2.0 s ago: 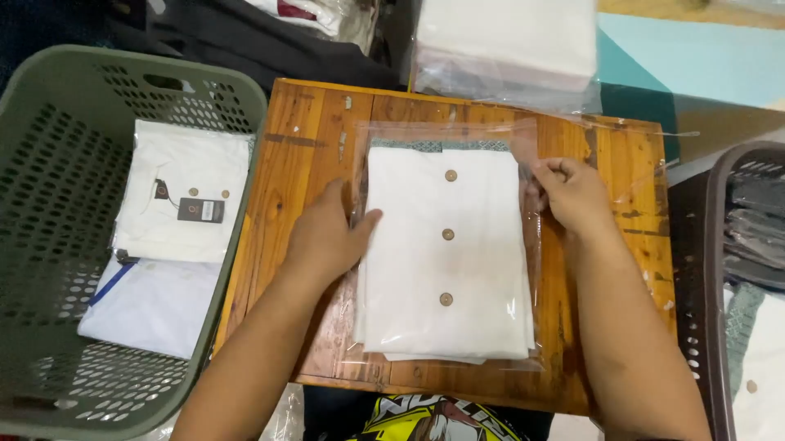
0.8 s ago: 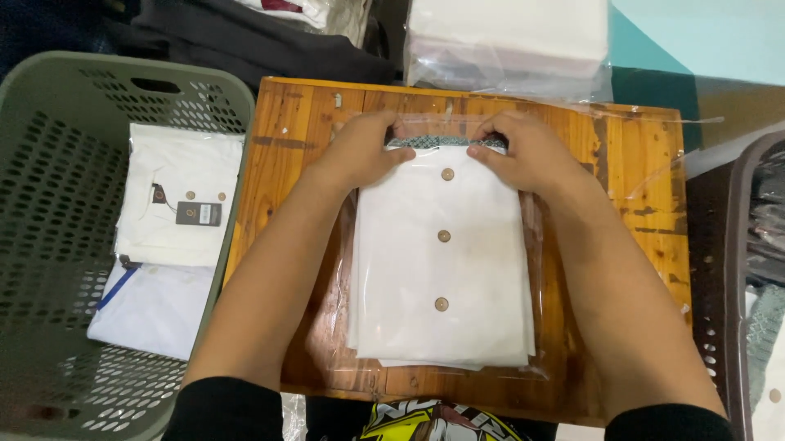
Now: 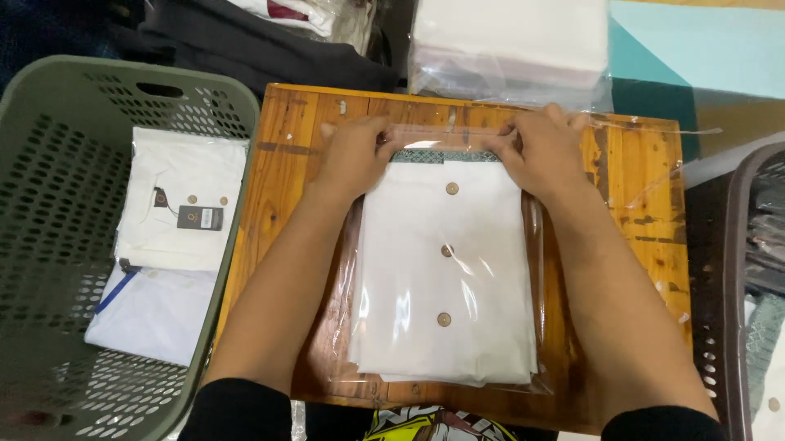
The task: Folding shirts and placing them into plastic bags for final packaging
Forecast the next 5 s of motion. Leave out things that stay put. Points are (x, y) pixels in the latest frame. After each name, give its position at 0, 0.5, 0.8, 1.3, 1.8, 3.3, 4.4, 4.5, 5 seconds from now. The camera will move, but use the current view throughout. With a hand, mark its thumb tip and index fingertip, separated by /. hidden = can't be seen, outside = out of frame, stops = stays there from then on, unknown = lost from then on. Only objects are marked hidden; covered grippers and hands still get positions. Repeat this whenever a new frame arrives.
thin clear adhesive backing strip: hidden hidden hidden hidden (421, 129) (553, 114) (607, 140) (615, 135) hidden
left hand: (399, 142)/(391, 139) (348, 140)/(340, 138) (349, 140)/(357, 135) (359, 136)/(364, 126) (365, 132)/(367, 121) (345, 123)/(356, 123) (357, 136)/(358, 131) (356, 138)/(359, 133) (372, 137)/(379, 117)
right hand: (492, 145)/(502, 138) (535, 149)/(546, 146) (537, 154)/(540, 147) (549, 136)/(558, 119) (367, 130)/(368, 123) (640, 85)/(635, 81) (597, 160)/(609, 153) (609, 149)/(643, 119) (562, 141)/(569, 117)

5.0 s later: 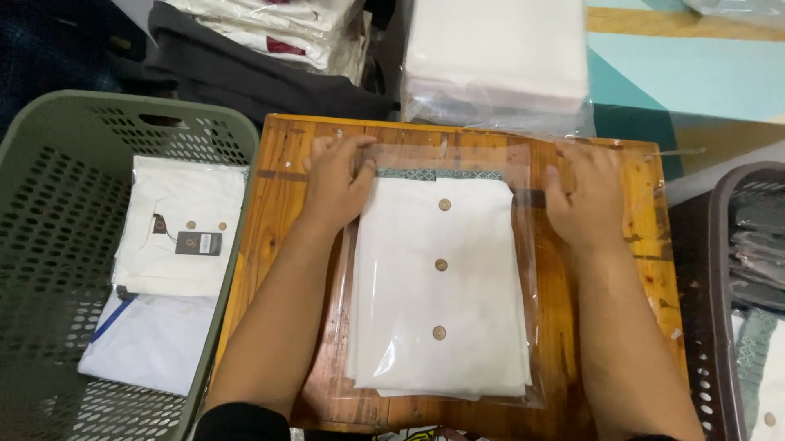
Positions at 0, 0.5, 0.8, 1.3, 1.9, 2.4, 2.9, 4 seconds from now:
left hand: (366, 165)/(373, 145) (369, 165)/(366, 145) (347, 154)/(335, 153) (346, 166)/(349, 164) (359, 167)/(358, 157) (353, 164)/(350, 157) (358, 160)/(360, 146) (358, 156)/(339, 128)
right hand: (548, 166)/(554, 143) (500, 156)/(511, 128) (518, 164)/(534, 150) (525, 178)/(528, 171) (514, 176)/(521, 162) (512, 164)/(521, 151) (514, 168)/(518, 143) (445, 151)/(444, 145)

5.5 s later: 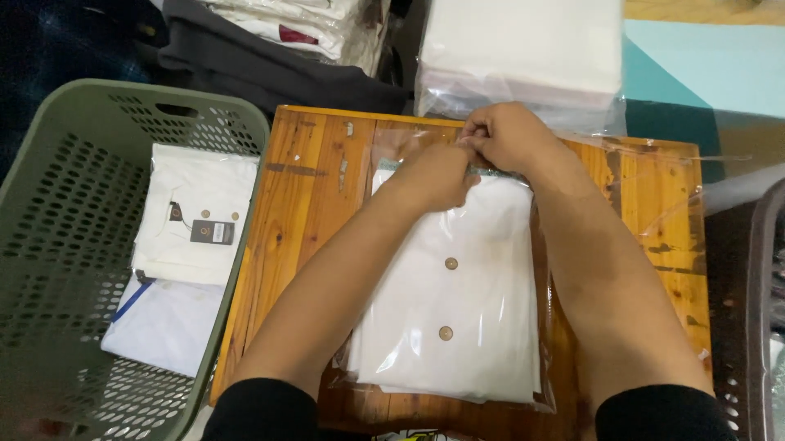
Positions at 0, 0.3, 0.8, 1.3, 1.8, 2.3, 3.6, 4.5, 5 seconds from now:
white shirt with green trim in clear plastic bag: (449, 276) (449, 269) (452, 266) (452, 266) (450, 266) (452, 267) (452, 262) (449, 254) (449, 253)
left hand: (475, 182)/(471, 170) (473, 175)/(470, 150) (451, 188)/(454, 163) (362, 154)/(356, 147) (360, 151)/(356, 140) (375, 154)/(372, 143) (380, 160)/(380, 144) (364, 151)/(377, 139) (363, 164)/(376, 155)
right hand: (470, 143)/(464, 141) (468, 142)/(469, 138) (465, 143)/(474, 125) (536, 159)/(554, 148) (546, 162)/(551, 157) (528, 161)/(540, 151) (529, 163)/(534, 143) (534, 152)/(524, 147) (533, 160)/(521, 156)

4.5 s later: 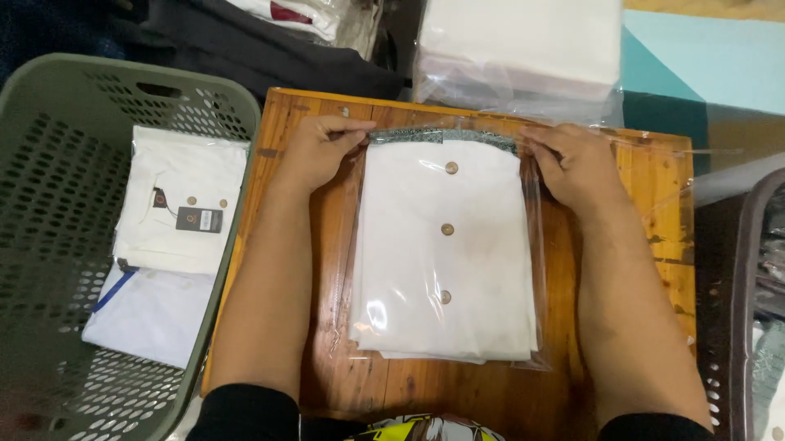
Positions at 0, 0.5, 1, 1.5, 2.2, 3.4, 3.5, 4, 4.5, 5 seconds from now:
white shirt with green trim in clear plastic bag: (445, 244) (445, 243) (444, 241) (445, 240) (441, 241) (440, 240) (441, 241) (440, 240) (442, 260) (453, 268)
left hand: (361, 137)/(374, 124) (359, 151)/(373, 141) (356, 152)/(369, 144) (327, 136)/(336, 105) (449, 205)/(453, 159) (449, 171)/(457, 143) (455, 175)/(459, 147) (377, 139)/(381, 132) (384, 167)/(365, 164) (404, 180)/(385, 183)
right hand: (533, 141)/(523, 136) (532, 150)/(520, 145) (535, 155)/(518, 150) (555, 165)/(538, 133) (488, 205)/(488, 161) (470, 185)/(477, 138) (460, 190)/(468, 143) (546, 149)/(553, 131) (470, 256)/(469, 222) (450, 345)/(454, 313)

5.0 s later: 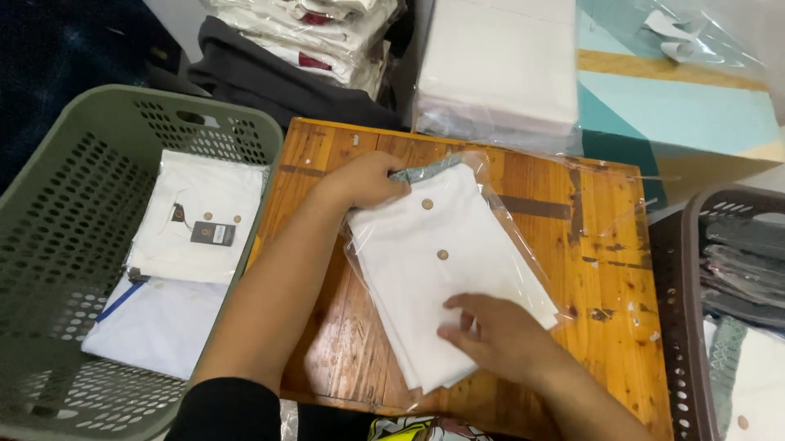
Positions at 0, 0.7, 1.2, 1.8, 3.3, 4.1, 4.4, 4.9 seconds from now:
white shirt with green trim in clear plastic bag: (446, 269) (429, 212) (413, 246) (418, 259) (440, 250) (165, 205) (198, 193) (229, 202)
left hand: (405, 187)/(389, 189) (457, 286)/(457, 277) (431, 306)/(432, 258) (446, 259)/(427, 209) (337, 279)/(320, 245) (30, 218)/(41, 204) (104, 200)/(80, 179) (167, 232)/(159, 271)
right hand: (445, 323)/(448, 302) (587, 204)/(506, 213) (433, 293)/(457, 247) (467, 282)/(469, 237) (499, 247)/(517, 243) (187, 205)/(180, 188) (219, 200)/(232, 182) (232, 211)/(236, 198)

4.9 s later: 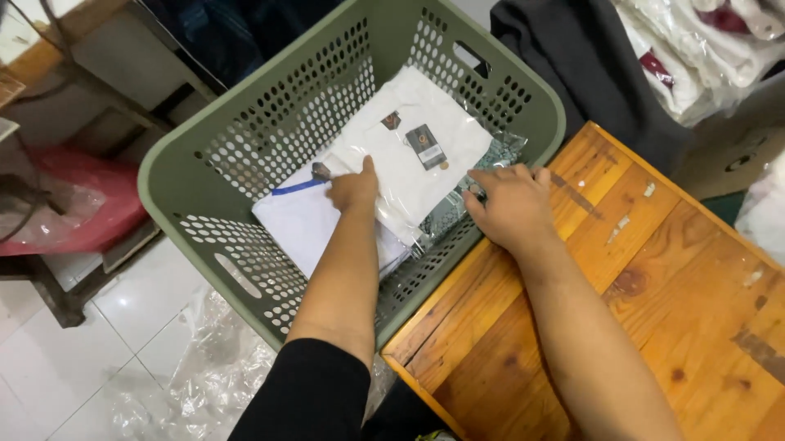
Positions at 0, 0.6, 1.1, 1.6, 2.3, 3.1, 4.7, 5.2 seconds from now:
green plastic laundry basket: (350, 174) (350, 174) (350, 174) (350, 174) (350, 174) (365, 176) (349, 206) (349, 206)
left hand: (371, 158)/(339, 184) (357, 146)/(335, 147) (377, 158)/(360, 199) (386, 157)/(349, 193) (243, 243)/(186, 182) (268, 326)/(239, 280) unknown
right hand: (467, 192)/(471, 176) (471, 193)/(474, 176) (469, 190)/(479, 176) (471, 192)/(480, 177) (457, 207)/(461, 179) (531, 78)/(556, 81) (590, 422)/(608, 372) outside

